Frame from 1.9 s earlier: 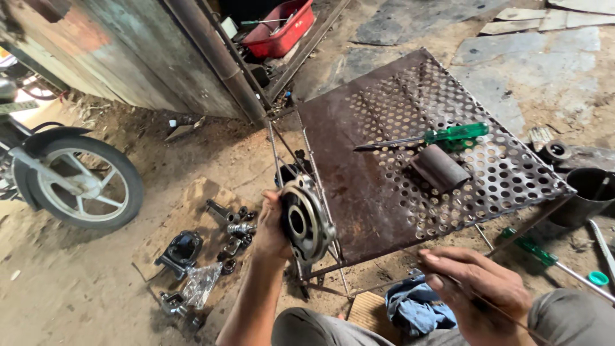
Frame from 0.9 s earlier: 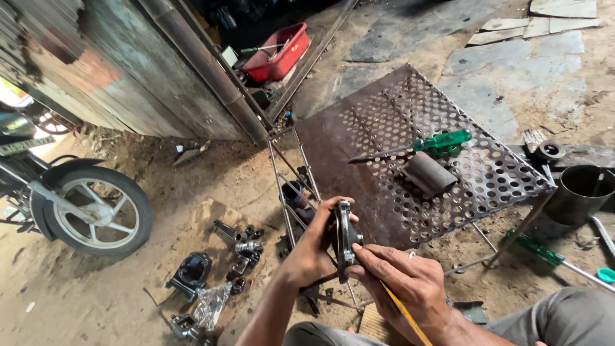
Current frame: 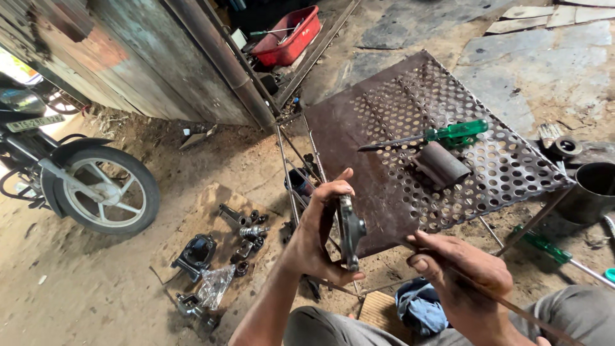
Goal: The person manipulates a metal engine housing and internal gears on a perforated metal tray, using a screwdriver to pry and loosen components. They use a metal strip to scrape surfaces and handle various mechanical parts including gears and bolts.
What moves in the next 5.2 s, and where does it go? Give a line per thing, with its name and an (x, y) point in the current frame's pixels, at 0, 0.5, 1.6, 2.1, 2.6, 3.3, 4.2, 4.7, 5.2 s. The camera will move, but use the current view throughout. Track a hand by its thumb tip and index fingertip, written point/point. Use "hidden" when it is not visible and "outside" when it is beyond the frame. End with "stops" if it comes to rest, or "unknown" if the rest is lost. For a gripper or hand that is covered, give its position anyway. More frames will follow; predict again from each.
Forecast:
round black metal housing cover: (349, 232) (350, 224) (331, 194) (318, 195) (326, 262) (355, 278) (370, 288) stops
rusty yellow metal strip: (490, 296) (413, 315) (456, 301) (456, 301) (496, 290) (486, 275) (487, 283) (487, 287) (482, 283)
left hand: (361, 271)/(347, 187) (368, 269)/(352, 181) (332, 188)/(319, 150) (305, 194)/(315, 148) (289, 282)/(314, 200) (323, 295)/(353, 224) (335, 300)/(378, 238) (337, 302)/(379, 240) (334, 290)/(385, 242)
right hand: (418, 257)/(421, 236) (379, 295)/(379, 271) (395, 260)/(398, 248) (396, 265)/(398, 251) (422, 264)/(425, 251) (438, 259)/(441, 241) (427, 261)/(426, 247) (431, 263)/(423, 248) (417, 263)/(417, 251)

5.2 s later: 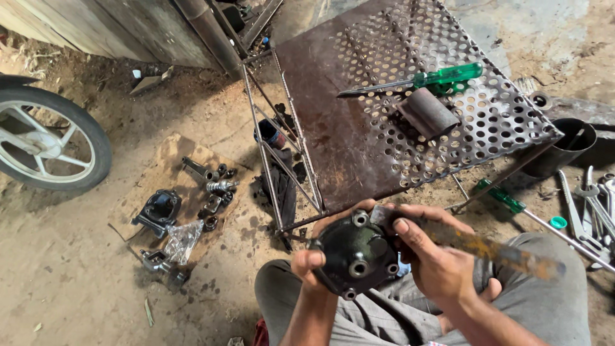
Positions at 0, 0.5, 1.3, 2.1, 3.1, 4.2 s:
round black metal housing cover: (357, 256) (353, 258) (335, 246) (340, 191) (343, 187) (343, 193)
rusty yellow metal strip: (466, 242) (451, 203) (489, 270) (441, 236) (463, 226) (432, 242)
left hand: (316, 255)/(371, 202) (310, 249)/(357, 208) (284, 243)/(341, 185) (344, 153)/(351, 146) (368, 234)/(330, 144) (360, 231)/(333, 155)
right hand: (401, 224)/(401, 212) (405, 212)/(404, 203) (406, 238)/(397, 224) (372, 226)/(356, 233) (406, 197)/(411, 181) (399, 211)/(390, 192)

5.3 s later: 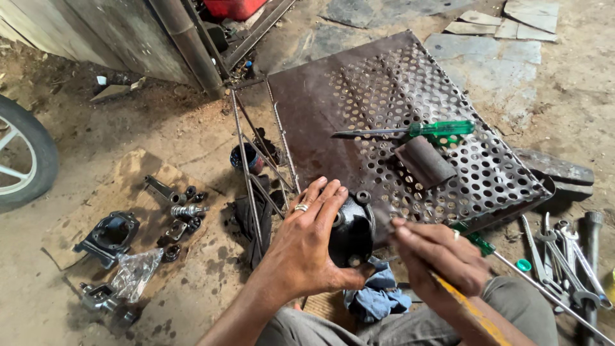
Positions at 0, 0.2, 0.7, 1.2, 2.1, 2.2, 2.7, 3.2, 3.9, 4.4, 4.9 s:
round black metal housing cover: (350, 231) (350, 232) (351, 233) (352, 233) (353, 234) (353, 233) (354, 230) (348, 224) (344, 218) stops
rusty yellow metal strip: (450, 290) (434, 292) (441, 289) (446, 292) (437, 297) (441, 293) (433, 302) (485, 297) (489, 303) (457, 292) (433, 305)
blue cloth rag: (379, 293) (379, 293) (379, 293) (379, 293) (379, 293) (379, 293) (379, 293) (379, 293) (379, 293) (385, 290) (379, 322)
left hand: (359, 275)/(337, 193) (363, 274)/(337, 194) (361, 275)/(338, 193) (364, 275)/(337, 195) (364, 278)/(337, 196) (364, 276)/(337, 197) (365, 278)/(337, 194) (350, 281)/(333, 177) (397, 320)/(381, 281) (376, 303)/(367, 295) (365, 302)/(358, 294)
right hand: (399, 231)/(403, 223) (391, 235)/(391, 226) (392, 232)/(395, 224) (396, 233)/(396, 224) (405, 242)/(398, 230) (397, 239)/(390, 223) (400, 242)/(395, 227) (425, 228)/(428, 223) (436, 291)/(437, 280) (414, 286)/(414, 285) (397, 305)/(395, 300)

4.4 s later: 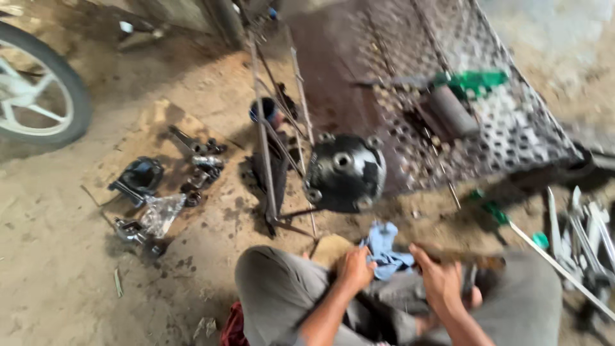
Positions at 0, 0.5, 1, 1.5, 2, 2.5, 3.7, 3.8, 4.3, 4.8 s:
round black metal housing cover: (344, 172) (344, 172) (344, 172) (344, 172) (349, 178) (348, 178) (348, 178) (349, 177) (348, 179) (356, 190)
rusty yellow metal strip: (456, 258) (432, 270) (511, 259) (503, 200) (473, 150) (472, 165) (476, 164) (468, 156) (477, 167) (504, 220)
blue cloth rag: (386, 252) (370, 278) (409, 296) stops
left hand: (376, 263)/(368, 255) (362, 259)/(357, 251) (403, 328)/(411, 303) (370, 231)/(318, 141) (358, 219)/(326, 143) (362, 224)/(323, 145) (362, 224)/(322, 145) (361, 224)/(322, 144) (358, 223)/(319, 144) (367, 225)/(322, 144)
right hand: (413, 249)/(414, 248) (395, 266)/(394, 262) (466, 244)/(467, 234) (424, 192)/(429, 177) (399, 173)/(402, 166) (401, 177)/(403, 169) (396, 184)/(399, 172) (393, 184)/(396, 172) (396, 183)/(397, 175) (497, 217)/(497, 209)

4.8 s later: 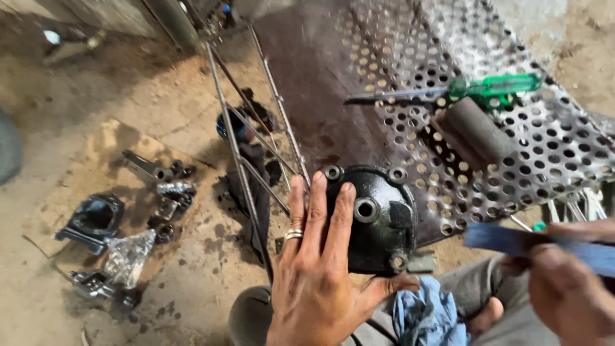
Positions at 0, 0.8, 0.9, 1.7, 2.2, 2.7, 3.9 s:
round black metal housing cover: (370, 219) (369, 221) (368, 219) (377, 227) (403, 236) (415, 242) (390, 256)
rusty yellow metal strip: (557, 250) (549, 214) (544, 229) (550, 266) (534, 243) (531, 247) (545, 242)
left hand: (413, 289)/(339, 187) (405, 280)/(341, 188) (402, 279)/(337, 186) (412, 281)/(339, 186) (418, 286)/(346, 183) (420, 276)/(351, 185) (418, 250)/(328, 152)
right hand: (548, 247)/(545, 236) (444, 227)/(445, 214) (444, 234)/(446, 222) (470, 250)/(471, 234) (466, 241)/(466, 227) (463, 245)/(460, 229) (485, 251)/(487, 240)

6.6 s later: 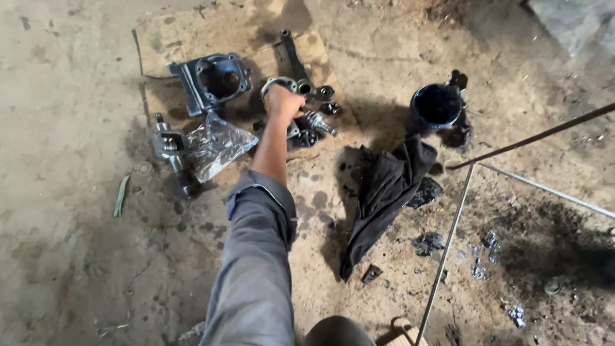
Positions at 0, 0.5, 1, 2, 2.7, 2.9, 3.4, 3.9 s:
round black metal housing cover: (279, 89) (271, 102) stops
small square four-hole metal cover: (293, 131) (290, 122) (276, 136) hidden hidden hidden hidden hidden
left hand: (303, 97)/(296, 100) (293, 140)/(279, 114) (281, 145)/(267, 123) outside outside outside outside outside

